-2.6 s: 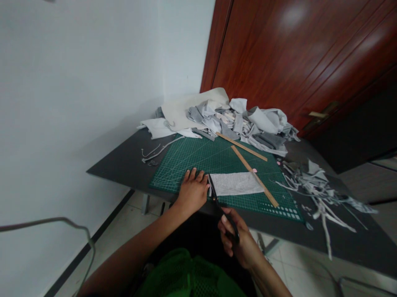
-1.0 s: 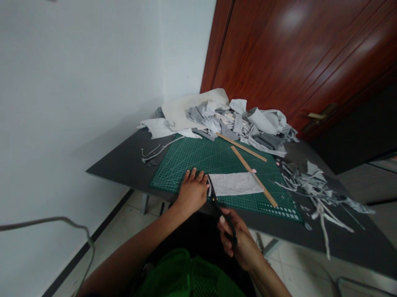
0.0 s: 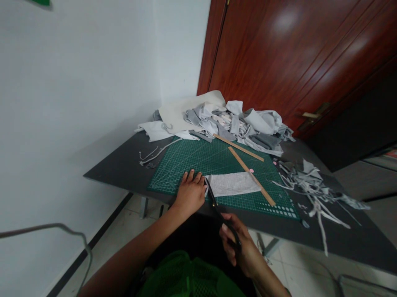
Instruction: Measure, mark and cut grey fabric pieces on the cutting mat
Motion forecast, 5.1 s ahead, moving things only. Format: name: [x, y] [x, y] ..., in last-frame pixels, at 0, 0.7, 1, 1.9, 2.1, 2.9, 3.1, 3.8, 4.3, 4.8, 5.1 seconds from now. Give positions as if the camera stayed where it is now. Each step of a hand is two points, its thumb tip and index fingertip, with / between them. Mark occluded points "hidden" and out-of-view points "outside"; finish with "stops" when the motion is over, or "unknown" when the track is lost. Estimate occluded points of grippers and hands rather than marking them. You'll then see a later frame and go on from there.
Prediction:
black tailor's scissors: [218, 212] [239, 203] [239, 202] [239, 200] [239, 201] [238, 199] [238, 200] [238, 199] [231, 165] [239, 165] [238, 166]
rectangular grey fabric piece: [232, 184] [235, 184] [237, 183] [237, 182] [237, 183] [235, 181] [235, 182] [234, 180] [219, 169] stops
thin grey fabric strip: [206, 190] [208, 182] [211, 181] [209, 179] [212, 179] [208, 181] [209, 181] [208, 179] [200, 162] [196, 165] [196, 165]
left hand: [205, 186]/[205, 178] [209, 192]/[209, 184] [215, 202]/[215, 184] [209, 181]/[208, 178] [207, 184]/[213, 176] [207, 183]/[207, 178] [211, 184]/[207, 178] [206, 182]/[207, 173] [203, 172]/[200, 174] [191, 170]/[186, 164] [186, 172]/[183, 174]
right hand: [223, 223]/[221, 218] [241, 221]/[242, 205] [240, 219]/[240, 204] [240, 217]/[239, 204] [240, 217]/[240, 204] [239, 216]/[239, 205] [239, 216]/[239, 205] [238, 216]/[240, 204] [234, 181]/[233, 174] [244, 178]/[241, 170] [242, 179]/[241, 172]

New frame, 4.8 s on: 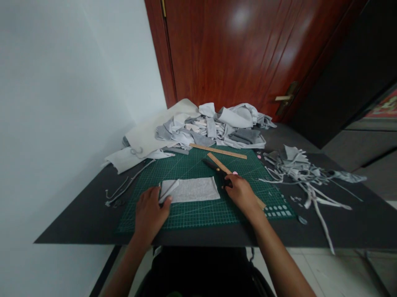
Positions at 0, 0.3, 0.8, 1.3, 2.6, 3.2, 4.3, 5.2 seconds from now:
rectangular grey fabric piece: [190, 190] [190, 190] [190, 190] [190, 190] [182, 193] [181, 195] [185, 200] [183, 200]
wooden ruler: [234, 178] [234, 178] [234, 178] [234, 178] [234, 178] [237, 180] [193, 196] [202, 202]
thin grey fabric strip: [169, 191] [169, 191] [165, 194] [155, 195] [159, 195] [159, 195] hidden hidden
left hand: [167, 196]/[162, 190] [161, 201]/[159, 204] [157, 204]/[155, 206] [140, 205]/[140, 209] [195, 203]/[185, 192] [198, 205]/[194, 197] [185, 202]/[178, 189] [170, 200]/[166, 186]
right hand: [229, 186]/[225, 178] [228, 187]/[225, 180] [229, 188]/[223, 182] [230, 188]/[224, 182] [254, 181]/[256, 176] [248, 189]/[251, 192] [206, 202]/[205, 199] [222, 203]/[217, 204]

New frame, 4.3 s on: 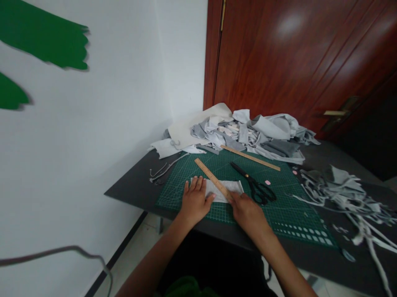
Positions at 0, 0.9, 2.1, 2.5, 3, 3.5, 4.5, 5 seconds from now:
rectangular grey fabric piece: [217, 191] [215, 190] [222, 198] stops
wooden ruler: [223, 190] [232, 196] [233, 202] [233, 205] [231, 205] [233, 205] [235, 210] [237, 213]
left hand: [213, 194]/[207, 181] [199, 189]/[196, 176] [196, 185]/[198, 175] [196, 186]/[198, 179] [197, 184]/[199, 179] [196, 186]/[197, 182] [194, 186]/[199, 187] [196, 190]/[200, 190]
right hand: [233, 199]/[231, 197] [249, 204]/[242, 205] [246, 204]/[238, 201] [255, 209]/[239, 204] [250, 208]/[234, 203] [255, 209]/[234, 201] [241, 207]/[238, 209] [210, 224]/[203, 209]

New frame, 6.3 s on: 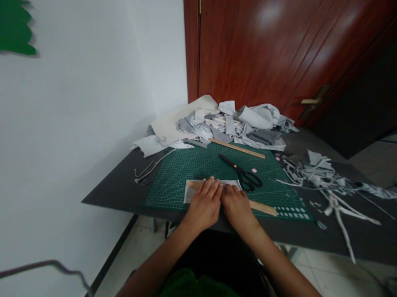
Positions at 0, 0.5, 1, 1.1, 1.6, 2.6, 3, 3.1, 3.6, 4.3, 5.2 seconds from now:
wooden ruler: [231, 197] [230, 198] [230, 198] [230, 199] [226, 196] [227, 189] [223, 190] [224, 191] [223, 189] stops
left hand: [219, 200]/[221, 187] [210, 194]/[207, 185] [211, 193]/[204, 183] [212, 195]/[204, 183] [214, 196]/[206, 181] [213, 196]/[209, 183] [206, 192]/[203, 179] [208, 193]/[204, 179] [217, 201]/[217, 187] [221, 208]/[216, 185] [225, 216]/[218, 186]
right hand: [224, 196]/[218, 190] [234, 205]/[231, 190] [238, 183]/[231, 181] [239, 180]/[232, 177] [236, 191]/[230, 185] [236, 191]/[224, 186] [231, 193]/[222, 187] [233, 193]/[224, 187] [242, 184]/[235, 180] [245, 188]/[240, 187] [225, 204]/[216, 204]

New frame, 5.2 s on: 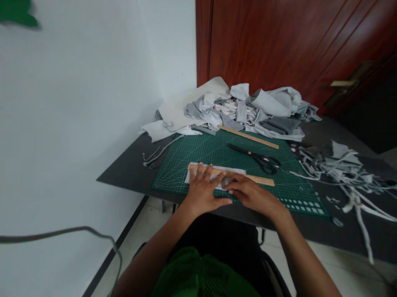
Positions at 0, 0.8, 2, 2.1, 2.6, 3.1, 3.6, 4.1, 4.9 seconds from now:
left hand: [230, 203]/[224, 173] [231, 199]/[223, 172] [220, 183]/[218, 168] [221, 183]/[218, 167] [222, 183]/[218, 167] [222, 183]/[218, 167] [234, 203]/[237, 182] [232, 206]/[240, 186] [234, 206]/[237, 179]
right hand: [231, 191]/[222, 190] [236, 190]/[229, 189] [251, 192]/[242, 189] [252, 189]/[243, 187] [245, 178]/[242, 179] [249, 181]/[245, 171] [254, 180]/[243, 172] [247, 180]/[241, 180] [242, 175]/[241, 177]

